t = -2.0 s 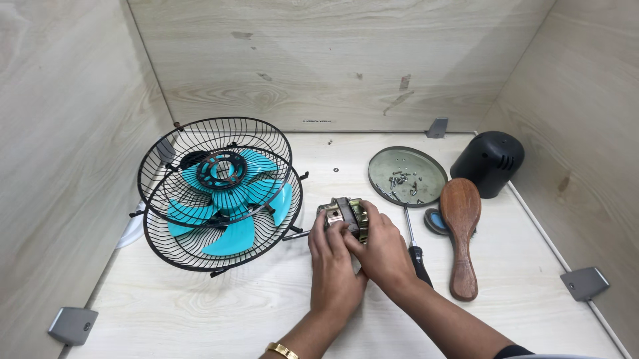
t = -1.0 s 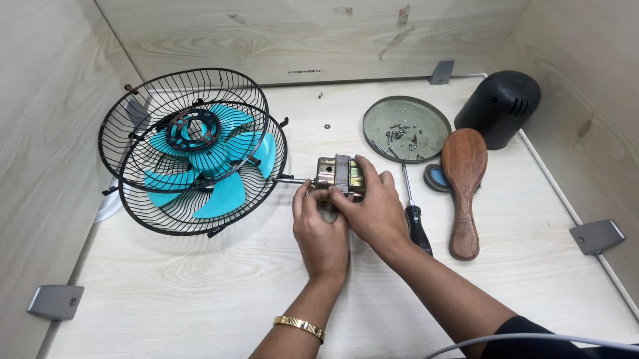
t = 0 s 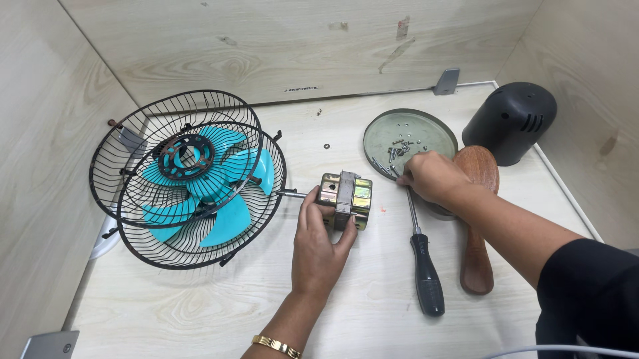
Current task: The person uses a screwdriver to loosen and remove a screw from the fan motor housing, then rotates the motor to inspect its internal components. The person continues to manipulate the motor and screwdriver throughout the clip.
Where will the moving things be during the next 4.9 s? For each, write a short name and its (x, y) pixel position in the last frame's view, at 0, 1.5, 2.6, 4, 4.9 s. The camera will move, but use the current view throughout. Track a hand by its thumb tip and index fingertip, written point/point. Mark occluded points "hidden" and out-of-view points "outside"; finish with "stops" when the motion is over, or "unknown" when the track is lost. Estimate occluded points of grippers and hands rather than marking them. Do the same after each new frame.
long metal screw: (395, 175) (358, 214) stops
left hand: (356, 220)/(334, 213) (358, 223)/(322, 203) stops
right hand: (400, 182)/(408, 180) (363, 217)/(365, 216) (364, 209)/(364, 216) (361, 215)/(366, 200) (362, 216)/(366, 212)

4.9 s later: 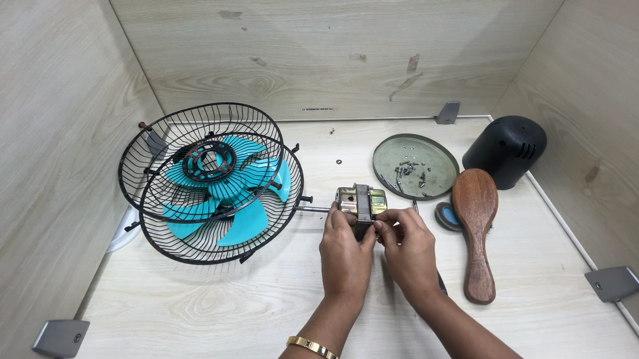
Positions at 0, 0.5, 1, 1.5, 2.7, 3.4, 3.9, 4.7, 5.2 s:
right hand: (377, 223)/(380, 220) (378, 224)/(378, 219) (378, 225)/(377, 215) (375, 228)/(374, 202) (377, 230)/(383, 224) (373, 224)/(377, 230) (373, 220)/(377, 227) (372, 218)/(388, 205) (373, 224)/(379, 215)

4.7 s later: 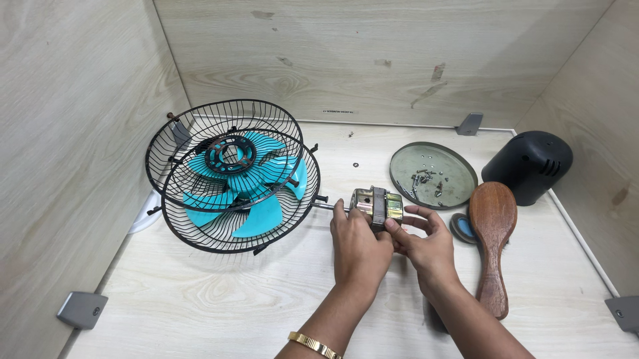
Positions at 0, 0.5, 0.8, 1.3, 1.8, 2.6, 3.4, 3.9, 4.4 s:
left hand: (388, 229)/(362, 217) (382, 236)/(363, 215) (387, 241)/(363, 218) (390, 232)/(374, 227) (395, 259)/(370, 220) (386, 259)/(366, 220) (394, 254)/(366, 221) (397, 259)/(374, 218) (394, 261)/(377, 214)
right hand: (388, 222)/(404, 211) (388, 229)/(395, 220) (380, 274)/(394, 237) (375, 298)/(393, 255) (458, 263)/(452, 254) (445, 248)/(436, 245) (404, 221)/(406, 223) (392, 222)/(395, 223) (403, 216)/(404, 217)

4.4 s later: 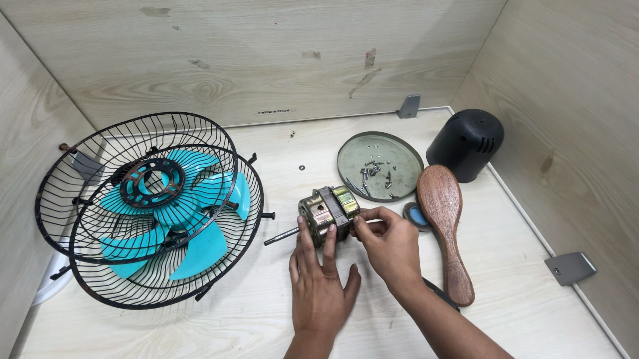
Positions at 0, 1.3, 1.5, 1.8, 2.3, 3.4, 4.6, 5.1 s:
right hand: (356, 219)/(357, 218) (362, 216)/(370, 212) (358, 215)/(361, 206) (356, 213)/(364, 210) (357, 213)/(357, 216) (363, 208)/(358, 214) (345, 209)/(358, 211) (346, 207)/(355, 207)

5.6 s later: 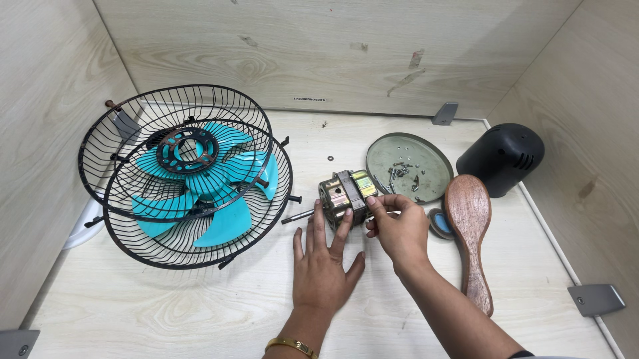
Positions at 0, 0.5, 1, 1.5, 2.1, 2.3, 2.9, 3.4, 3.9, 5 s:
right hand: (369, 200)/(372, 205) (372, 198)/(372, 202) (370, 201)/(373, 204) (369, 190)/(380, 189) (376, 195)/(378, 193) (372, 192)/(377, 176) (367, 212)/(363, 185) (371, 207)/(364, 184) (377, 212)/(363, 193) (376, 208)/(370, 190)

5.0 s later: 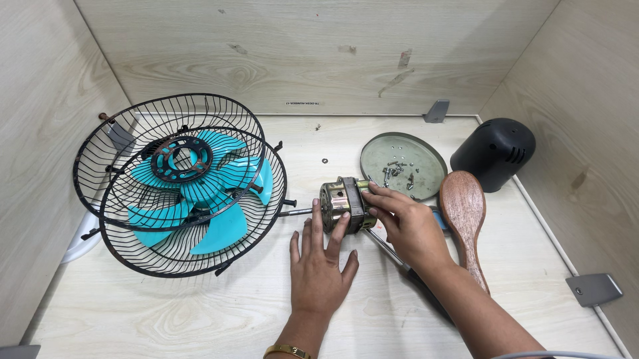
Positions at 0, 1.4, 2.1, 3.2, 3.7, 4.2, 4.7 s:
right hand: (370, 210)/(363, 192) (371, 224)/(366, 194) (368, 220)/(365, 196) (367, 220)/(365, 199) (370, 228)/(366, 200) (375, 215)/(366, 198) (372, 217)/(365, 200)

